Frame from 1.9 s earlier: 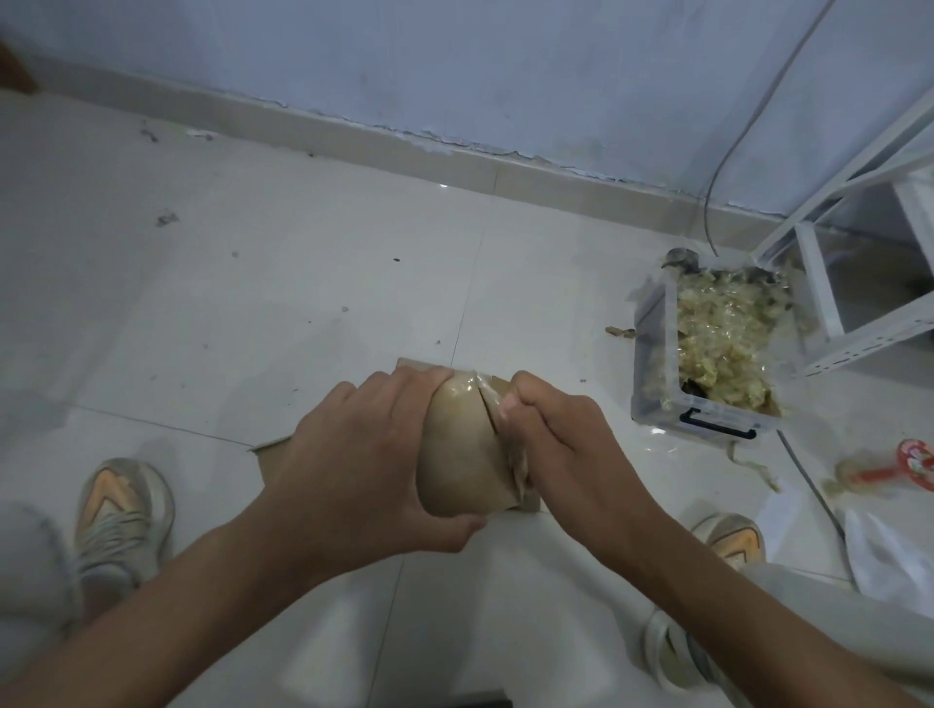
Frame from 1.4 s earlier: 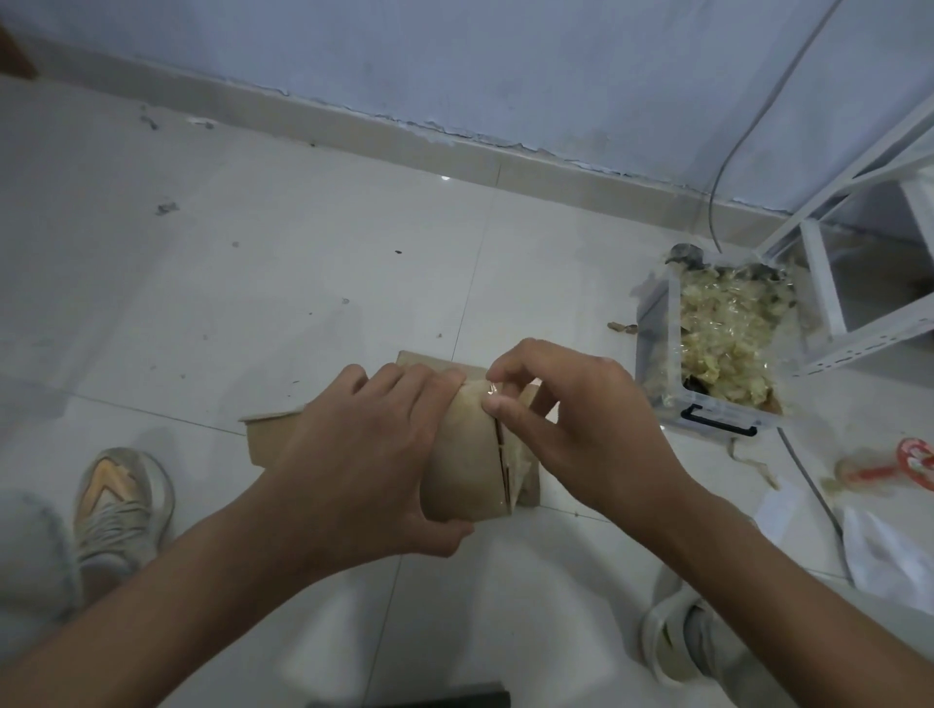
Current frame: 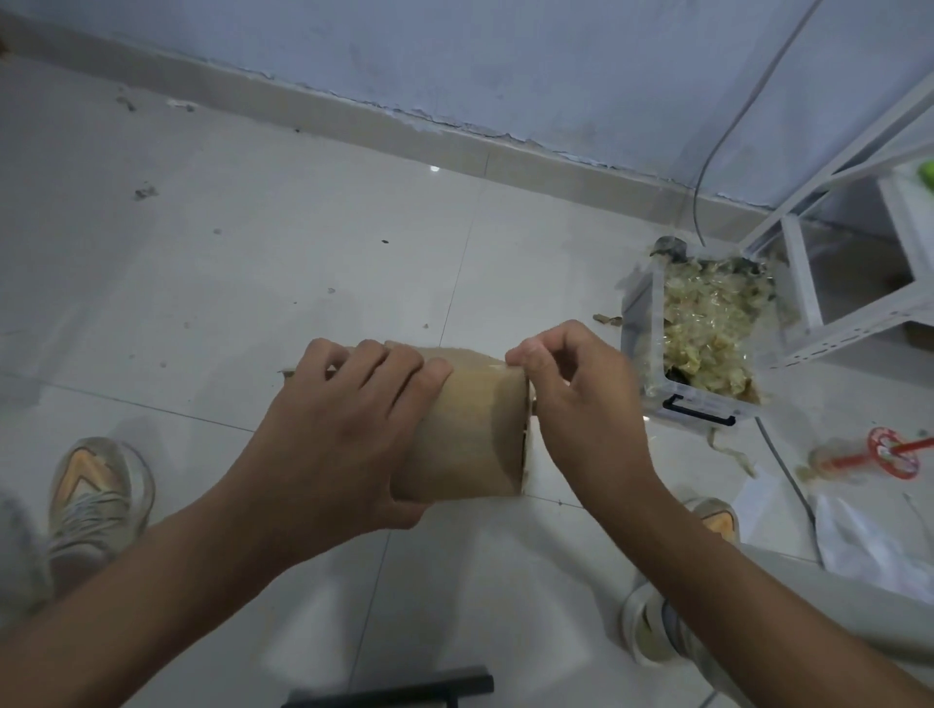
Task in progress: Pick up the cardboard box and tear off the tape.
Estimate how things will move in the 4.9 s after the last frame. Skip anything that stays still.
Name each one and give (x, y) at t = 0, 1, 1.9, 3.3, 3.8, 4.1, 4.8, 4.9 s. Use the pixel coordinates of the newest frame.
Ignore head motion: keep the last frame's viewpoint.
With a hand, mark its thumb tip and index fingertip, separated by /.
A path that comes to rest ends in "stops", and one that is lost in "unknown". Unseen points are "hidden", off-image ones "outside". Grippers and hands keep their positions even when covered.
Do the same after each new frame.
brown cardboard box: (445, 429) (447, 407) (444, 387) (440, 386) (423, 360) (419, 378) (424, 390) (423, 394)
strip of clear packing tape: (527, 382) (528, 372) (520, 364) (529, 359) (517, 347) (512, 355) (502, 369) (501, 363)
left hand: (418, 495)/(414, 377) (408, 486)/(411, 364) (437, 481)/(422, 345) (430, 477)/(424, 334) (394, 442)/(390, 298) (394, 452)/(393, 312) (404, 463)/(399, 333) (406, 455)/(404, 330)
right hand: (529, 346)/(519, 361) (526, 353)/(556, 386) (552, 349)/(509, 330) (512, 368)/(537, 326) (512, 380)/(529, 427) (512, 395)/(498, 385) (511, 430)/(511, 436) (513, 420)/(515, 427)

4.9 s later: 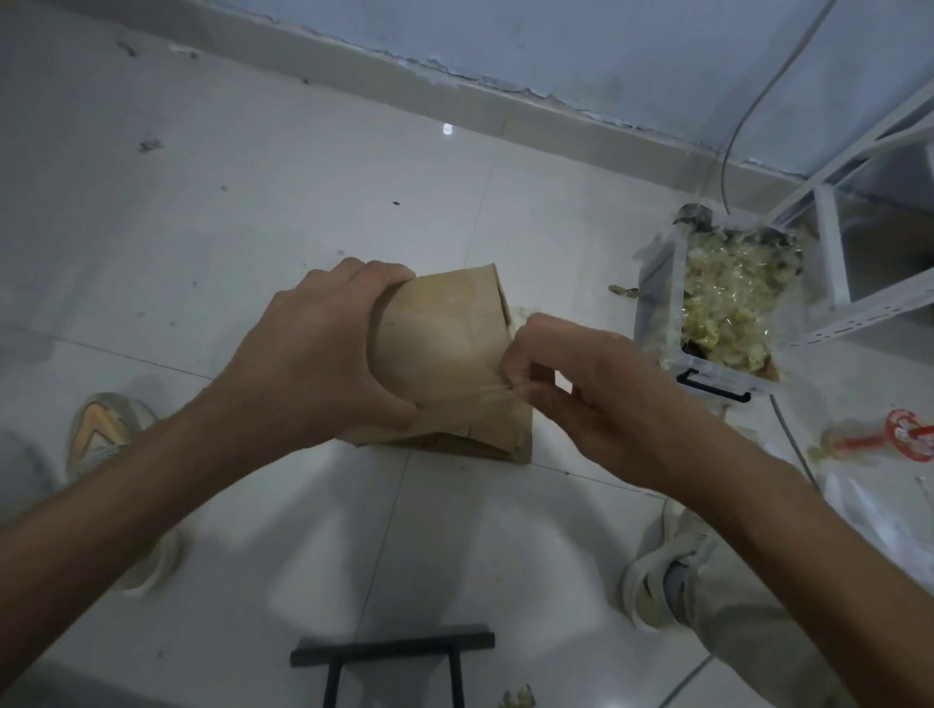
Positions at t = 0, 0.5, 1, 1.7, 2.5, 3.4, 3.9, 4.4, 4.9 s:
brown cardboard box: (435, 355) (430, 338) (420, 413) (455, 443) (471, 385) (451, 422) (444, 396) (432, 375) (427, 370)
strip of clear packing tape: (518, 324) (513, 282) (499, 281) (535, 286) (547, 296) (481, 321) (493, 308) (461, 310) (487, 328)
left hand: (417, 416)/(417, 288) (425, 395)/(397, 269) (417, 382)/(414, 302) (416, 401)/(443, 321) (419, 442)/(449, 291) (495, 452)/(471, 302) (478, 420)/(460, 278) (479, 432)/(446, 281) (482, 429)/(441, 279)
right hand: (528, 384)/(531, 391) (519, 364)/(509, 365) (509, 354)/(496, 315) (560, 297)/(554, 299) (564, 300)/(580, 296) (487, 357)/(498, 377) (511, 328)/(520, 364) (466, 351)/(512, 394) (488, 385)/(512, 415)

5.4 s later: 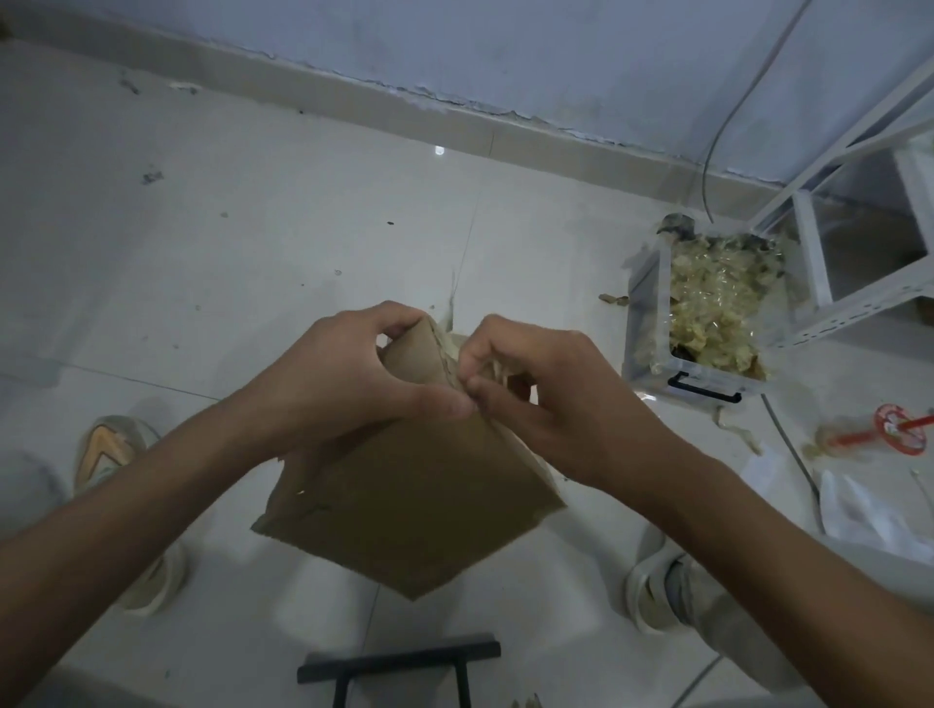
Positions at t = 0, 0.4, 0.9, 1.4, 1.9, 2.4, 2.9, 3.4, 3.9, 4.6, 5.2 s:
brown cardboard box: (412, 467) (411, 552) (403, 522) (425, 374) (393, 351) (427, 375) (451, 385) (440, 385) (429, 397) (452, 425) (438, 402)
strip of clear packing tape: (450, 333) (470, 369) (472, 322) (475, 145) (410, 178) (455, 171) (480, 168) (460, 181) (462, 212) (468, 255) (486, 235)
left hand: (474, 411)/(447, 319) (467, 406)/(461, 375) (466, 302)/(439, 329) (461, 174)/(441, 248) (419, 146)/(405, 249) (447, 154)/(441, 261) (465, 167)/(459, 261) (459, 181)/(457, 271) (450, 189)/(473, 251) (494, 203)/(428, 296) unknown
right hand: (476, 386)/(474, 381) (472, 450)/(488, 427) (467, 365)/(485, 332) (467, 224)/(503, 236) (435, 195)/(445, 187) (462, 196)/(463, 192) (476, 214)/(469, 208) (476, 194)/(463, 167) (482, 215)/(459, 207) (480, 259)/(545, 263) (489, 241)/(540, 267)

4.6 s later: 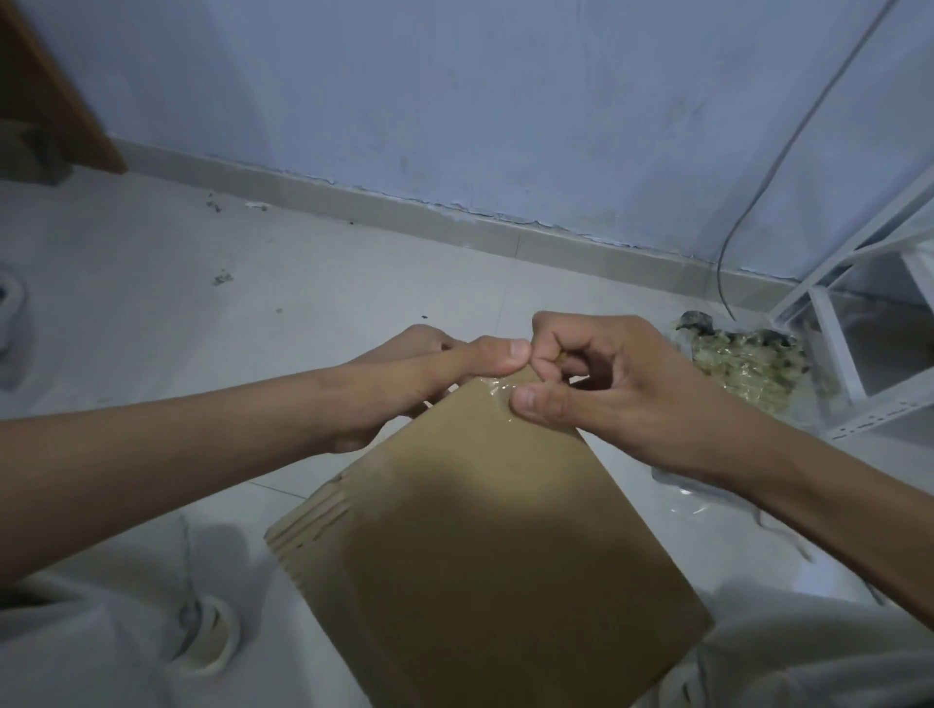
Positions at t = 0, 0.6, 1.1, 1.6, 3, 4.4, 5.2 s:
brown cardboard box: (489, 543) (478, 525) (501, 526) (504, 454) (533, 434) (530, 436) (515, 381)
strip of clear packing tape: (504, 391) (520, 379) (550, 342) (540, 351) (579, 375) (616, 429) (573, 368)
right hand: (514, 395)/(569, 399) (522, 385)/(565, 404) (565, 339)/(597, 359) (576, 350)/(553, 370) (586, 360)/(592, 360) (610, 357)/(618, 386) (568, 386)/(547, 333)

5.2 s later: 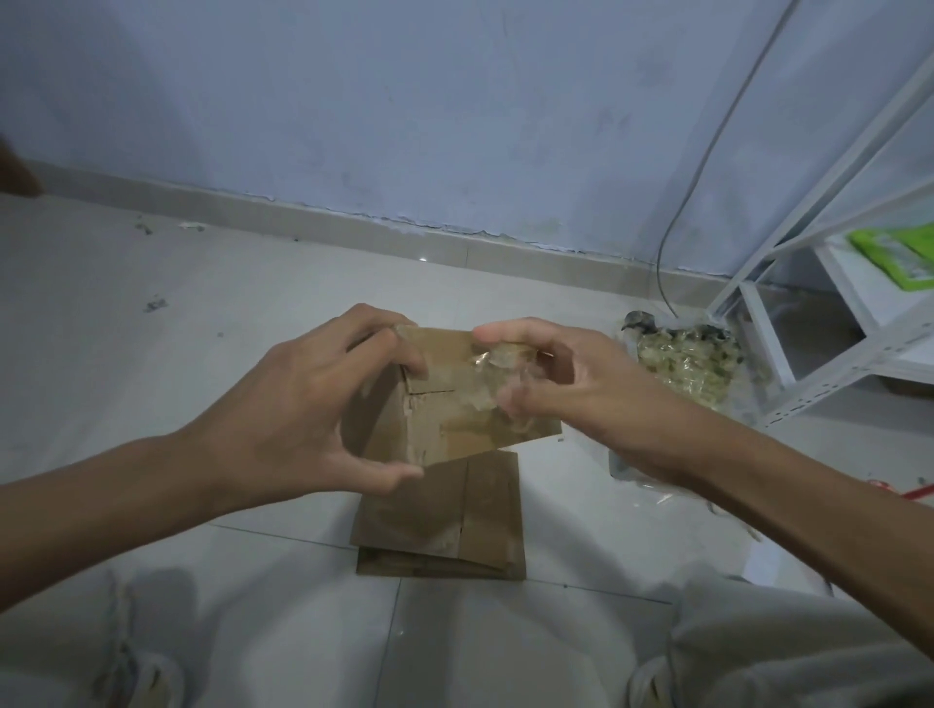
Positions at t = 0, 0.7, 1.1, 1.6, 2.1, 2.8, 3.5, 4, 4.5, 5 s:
brown cardboard box: (445, 397) (433, 399) (437, 402) (452, 374) (448, 364) (420, 364) (417, 375) (447, 372) (420, 385) (412, 386)
strip of clear packing tape: (504, 380) (486, 404) (485, 396) (493, 372) (485, 350) (449, 349) (440, 355) (479, 364) (447, 371) (444, 380)
left hand: (416, 481)/(421, 381) (402, 477)/(409, 379) (407, 479)/(416, 383) (438, 441)/(433, 356) (435, 426)/(430, 347) (417, 426)/(409, 350) (428, 433)/(420, 349) (437, 440)/(433, 359) (423, 445)/(414, 372) (400, 454)/(393, 378)
right hand: (499, 398)/(477, 345) (500, 426)/(459, 342) (491, 384)/(472, 354) (492, 352)/(505, 366) (493, 343)/(495, 350) (459, 337)/(449, 346) (444, 347)/(463, 367) (483, 354)/(479, 362) (438, 364)/(451, 364) (443, 361)/(446, 381)

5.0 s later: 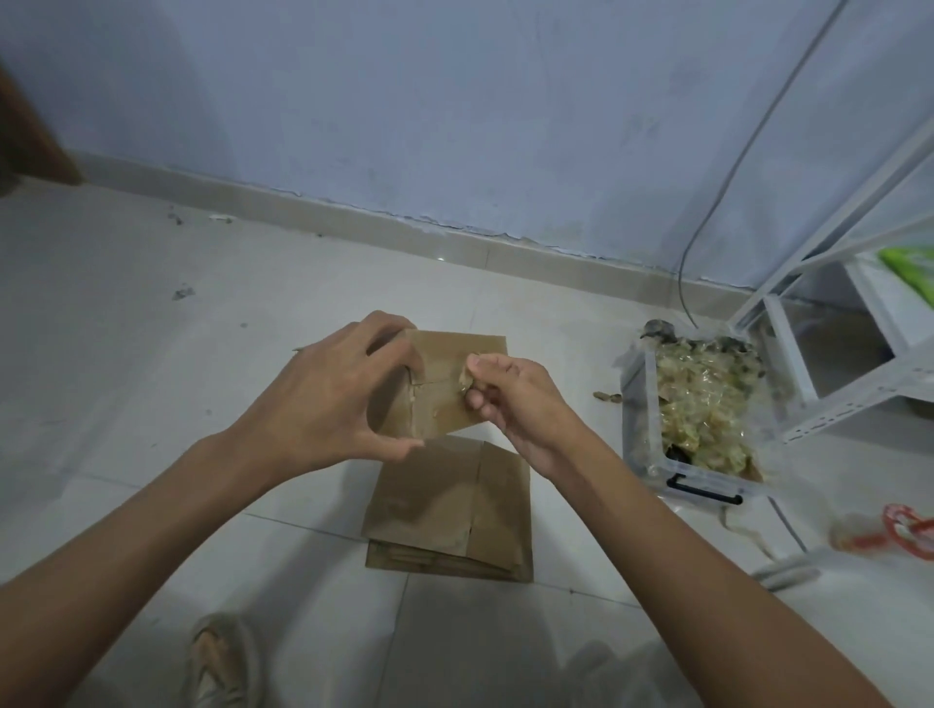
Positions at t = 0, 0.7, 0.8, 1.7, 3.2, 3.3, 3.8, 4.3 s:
brown cardboard box: (435, 384) (438, 376) (435, 382) (445, 386) (439, 395) (434, 397) (444, 398) (441, 405)
strip of clear packing tape: (466, 380) (472, 373) (471, 377) (483, 375) (464, 378) (460, 385) (493, 384) (481, 387)
left hand: (420, 450)/(417, 375) (433, 440)/(431, 365) (432, 448)/(430, 372) (446, 438)/(437, 381) (436, 450)/(437, 385) (431, 450)/(430, 383) (428, 454)/(424, 369) (419, 463)/(424, 381)
right hand: (465, 361)/(468, 381) (473, 350)/(489, 355) (470, 360)/(483, 369) (495, 368)/(505, 381) (466, 376)/(473, 386) (455, 382)/(460, 391) (493, 378)/(497, 391) (477, 380)/(493, 394)

